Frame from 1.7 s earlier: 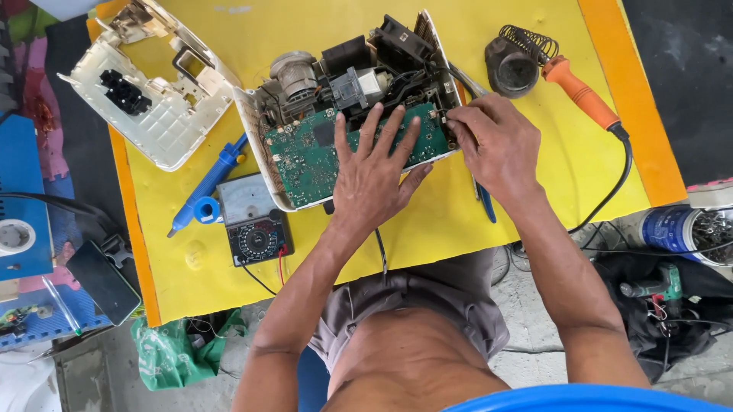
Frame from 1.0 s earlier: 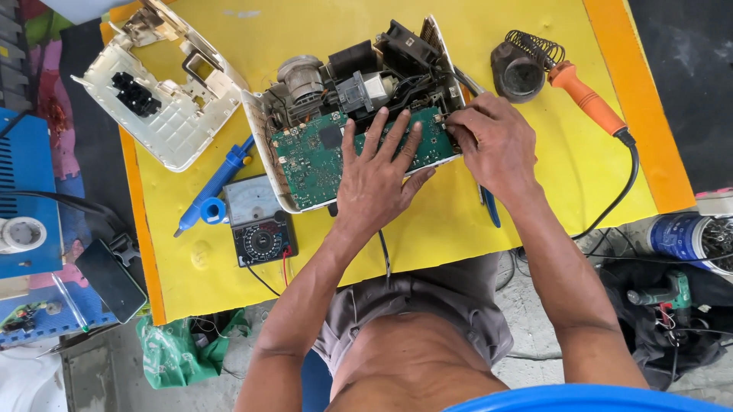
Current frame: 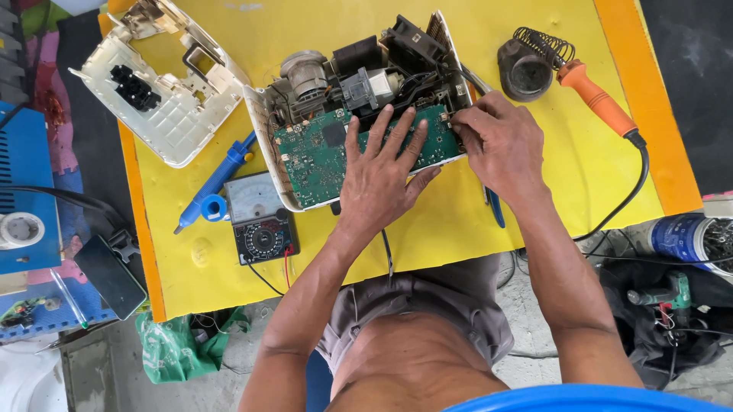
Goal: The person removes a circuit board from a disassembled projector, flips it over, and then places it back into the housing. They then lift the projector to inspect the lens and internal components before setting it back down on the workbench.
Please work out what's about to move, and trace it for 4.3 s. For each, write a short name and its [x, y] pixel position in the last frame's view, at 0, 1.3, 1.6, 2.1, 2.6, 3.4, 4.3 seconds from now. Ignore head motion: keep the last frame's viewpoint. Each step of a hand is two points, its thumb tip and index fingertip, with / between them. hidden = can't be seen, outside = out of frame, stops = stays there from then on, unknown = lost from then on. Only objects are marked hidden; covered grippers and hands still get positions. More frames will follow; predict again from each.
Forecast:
black power cord: [388, 255] [388, 255] [388, 255] [388, 255] [388, 255] [388, 235] [289, 284]
left hand: [442, 169]/[427, 125] [440, 166]/[424, 121] [344, 132]/[339, 114] [351, 139]/[348, 115] [365, 148]/[345, 116] [434, 340]/[434, 299] [371, 298]/[384, 272]
right hand: [462, 119]/[458, 124] [454, 123]/[451, 119] [431, 191]/[438, 161] [426, 191]/[438, 164] [406, 218]/[413, 191] [391, 324]/[392, 316] [390, 286]/[390, 278]

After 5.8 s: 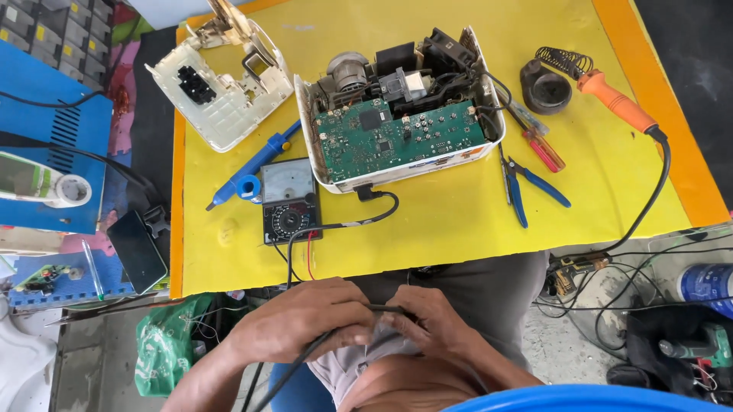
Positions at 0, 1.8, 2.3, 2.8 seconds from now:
black power cord: [326, 335] [388, 315] [429, 333] [555, 329]
left hand: [366, 335]/[365, 329] [357, 332]/[360, 331] [452, 322]/[466, 302] [533, 348]/[524, 340]
right hand: [387, 318]/[391, 316] [554, 314]/[567, 303] unknown

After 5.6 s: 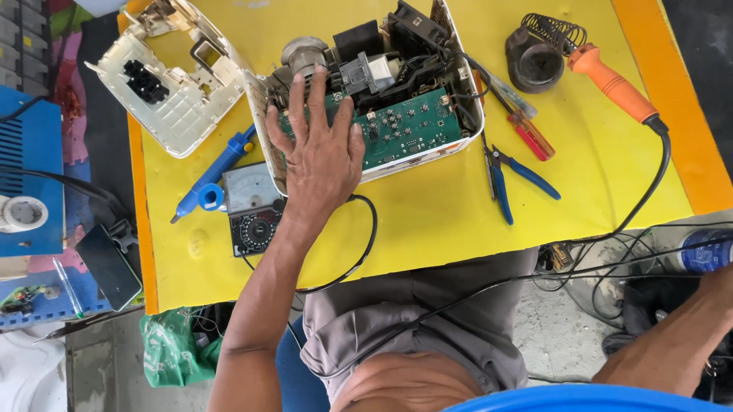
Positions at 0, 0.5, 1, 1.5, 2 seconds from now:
left hand: [357, 124]/[350, 105] [354, 126]/[346, 109] [347, 131]/[345, 111] [344, 132]/[342, 109] [341, 132]/[338, 105]

